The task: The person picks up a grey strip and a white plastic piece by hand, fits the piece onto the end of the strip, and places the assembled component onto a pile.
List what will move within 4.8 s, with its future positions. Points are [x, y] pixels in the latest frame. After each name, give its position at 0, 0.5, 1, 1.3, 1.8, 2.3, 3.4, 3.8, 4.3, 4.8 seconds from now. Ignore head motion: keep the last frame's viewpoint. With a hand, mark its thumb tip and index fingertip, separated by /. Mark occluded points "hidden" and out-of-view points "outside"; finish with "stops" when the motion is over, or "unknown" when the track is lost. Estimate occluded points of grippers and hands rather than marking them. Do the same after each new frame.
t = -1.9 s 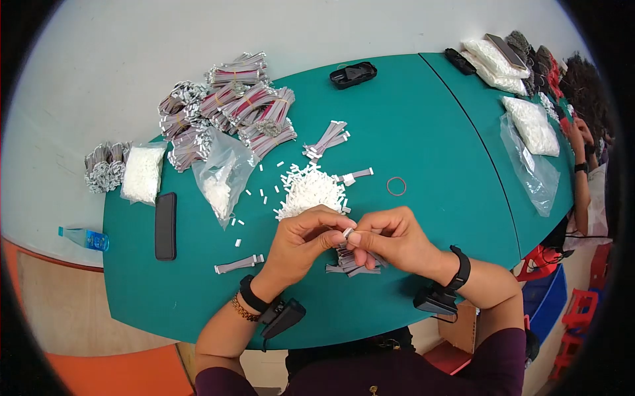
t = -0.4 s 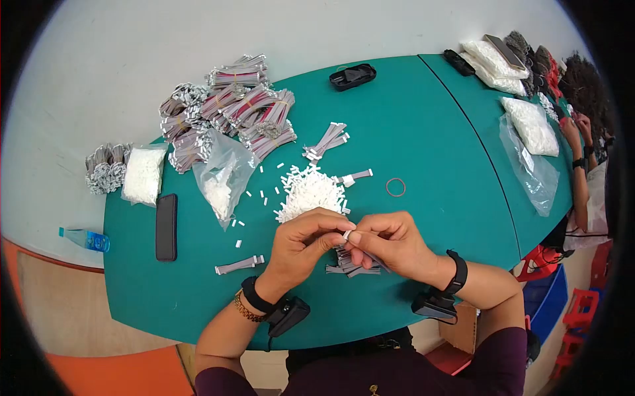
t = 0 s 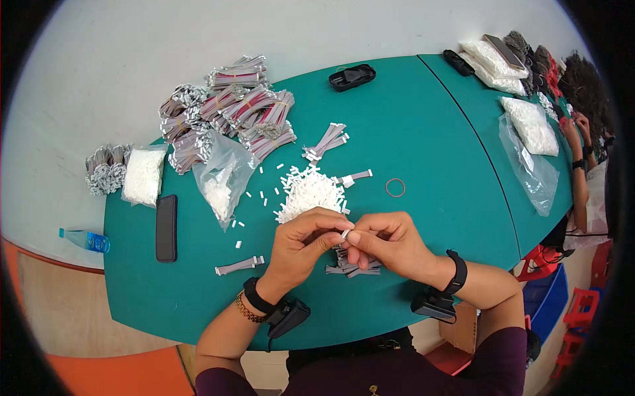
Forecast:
grey ribbon cable strip: [351, 239] [352, 240] [350, 238] [352, 238] [351, 236] [351, 238] [351, 239] [348, 234] [359, 220] [374, 205]
small white plastic connector: [345, 234] [346, 236] [344, 233] [346, 234] [345, 232] [346, 235] [345, 234] [342, 229] [328, 218] [367, 240]
right hand: [353, 235]/[353, 252] [354, 237]/[352, 251] [353, 235]/[349, 248] [357, 230]/[350, 246] [355, 232]/[353, 248] [354, 236]/[352, 251] [352, 237]/[351, 251] [350, 234]/[347, 247] [358, 223]/[358, 229] [375, 198]/[367, 200]

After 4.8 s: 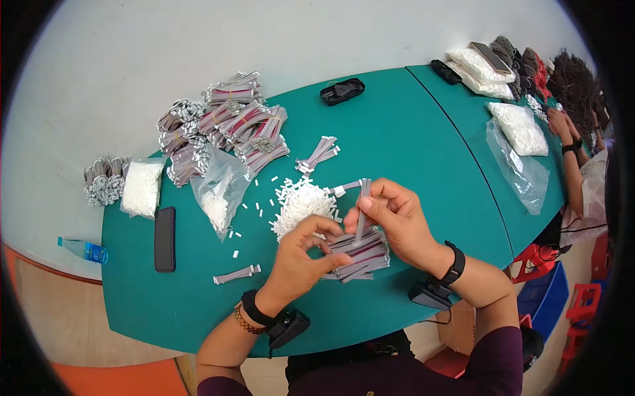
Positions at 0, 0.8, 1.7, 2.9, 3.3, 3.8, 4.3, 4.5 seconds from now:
grey ribbon cable strip: [362, 211] [346, 249] stops
left hand: [346, 250]/[341, 235] [330, 235]/[332, 233] stops
right hand: [362, 204]/[356, 207] [343, 240]/[338, 244] stops

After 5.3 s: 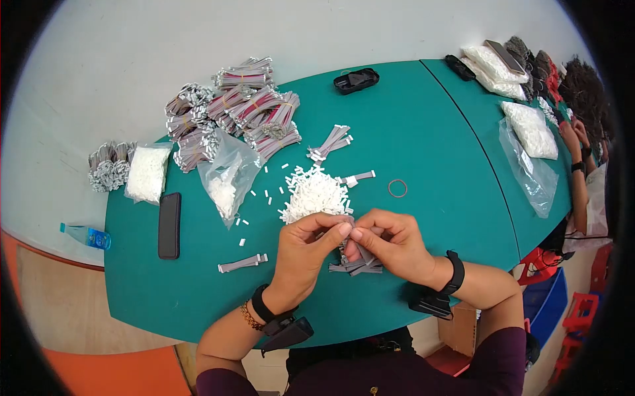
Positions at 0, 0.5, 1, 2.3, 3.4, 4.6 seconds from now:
grey ribbon cable strip: [360, 244] [358, 246] [357, 242] [364, 227] [357, 230] [354, 234]
left hand: [345, 228]/[349, 222] [346, 230]/[349, 222] [348, 230]/[353, 225] [313, 214]/[316, 206] [336, 221]/[340, 213] [339, 226]/[349, 217]
right hand: [357, 234]/[353, 239] [354, 236]/[350, 243] [356, 236]/[348, 242] [362, 222]/[358, 230] [360, 230]/[354, 239] [359, 235]/[354, 246]

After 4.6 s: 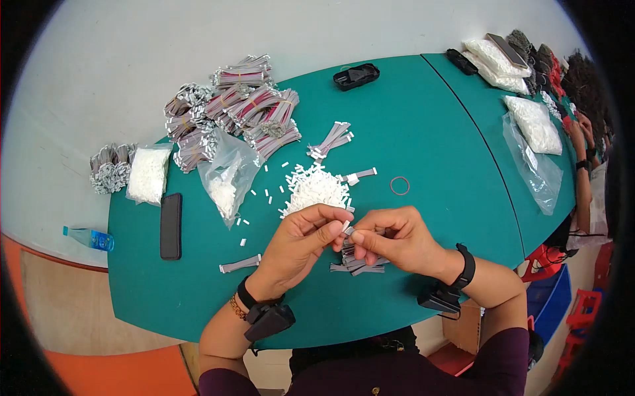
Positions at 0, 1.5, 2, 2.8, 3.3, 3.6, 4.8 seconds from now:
left hand: [338, 226]/[349, 217] [341, 229]/[349, 221] [343, 230]/[349, 223] [345, 233]/[350, 226] [344, 240]/[351, 226] stops

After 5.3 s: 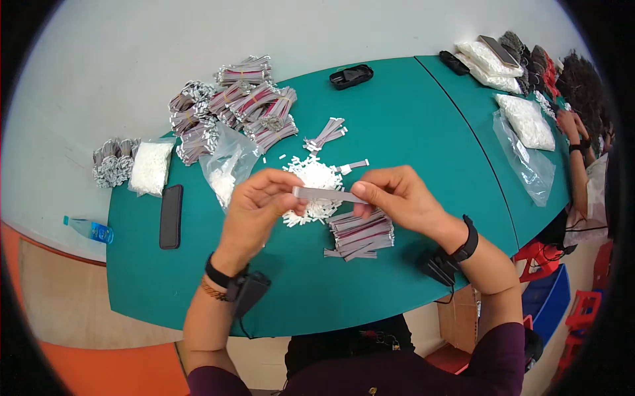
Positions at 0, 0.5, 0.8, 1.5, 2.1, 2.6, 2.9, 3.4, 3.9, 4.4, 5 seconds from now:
grey ribbon cable strip: [331, 195] [238, 249] [238, 250] [233, 239] stops
small white plastic connector: [296, 192] [217, 256] hidden hidden [217, 246] stops
grey ribbon cable strip: hidden hidden hidden [356, 228] [348, 210] [333, 205] [338, 207] [340, 206] [340, 206] [338, 209] [347, 203]
left hand: [295, 200]/[296, 185] [220, 258]/[217, 253] [220, 259]/[217, 256] [266, 243]/[269, 235] [338, 219]/[338, 207] [323, 210]/[325, 195] [327, 209]/[328, 201] [330, 209]/[332, 204] [328, 209]/[330, 210] [331, 211]/[335, 206] [307, 193]/[308, 185]
right hand: [355, 191]/[357, 208] [363, 242]/[360, 234] [363, 240]/[361, 235] [366, 234]/[363, 229] [355, 204]/[353, 208] [337, 205]/[329, 217] [337, 208]/[329, 216] [338, 213]/[328, 221] [336, 218]/[327, 225] [340, 211]/[333, 219] [346, 202]/[341, 212]

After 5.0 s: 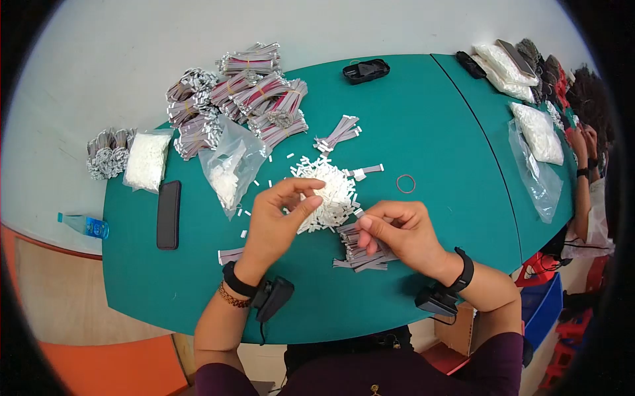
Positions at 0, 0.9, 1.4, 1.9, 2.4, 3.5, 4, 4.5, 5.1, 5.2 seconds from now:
grey ribbon cable strip: [366, 221] [367, 221] [359, 230] [357, 235] [356, 238] stops
small white plastic connector: hidden [346, 211] [347, 223] [343, 224] [347, 230] [350, 233] stops
left hand: [321, 205]/[323, 196] [340, 211]/[341, 206] [342, 224]/[346, 214] [338, 225]/[347, 216] [340, 232]/[351, 221] [343, 235]/[351, 224] [343, 235]/[353, 225] [344, 236]/[352, 224] stops
right hand: [366, 220]/[359, 229] [368, 223]/[362, 233] [364, 232]/[357, 241] [362, 238]/[358, 248] [360, 242]/[359, 251] [361, 241]/[358, 249] [362, 241]/[358, 249] [362, 239]/[357, 249] [363, 241]/[361, 251] [363, 241]/[362, 252]

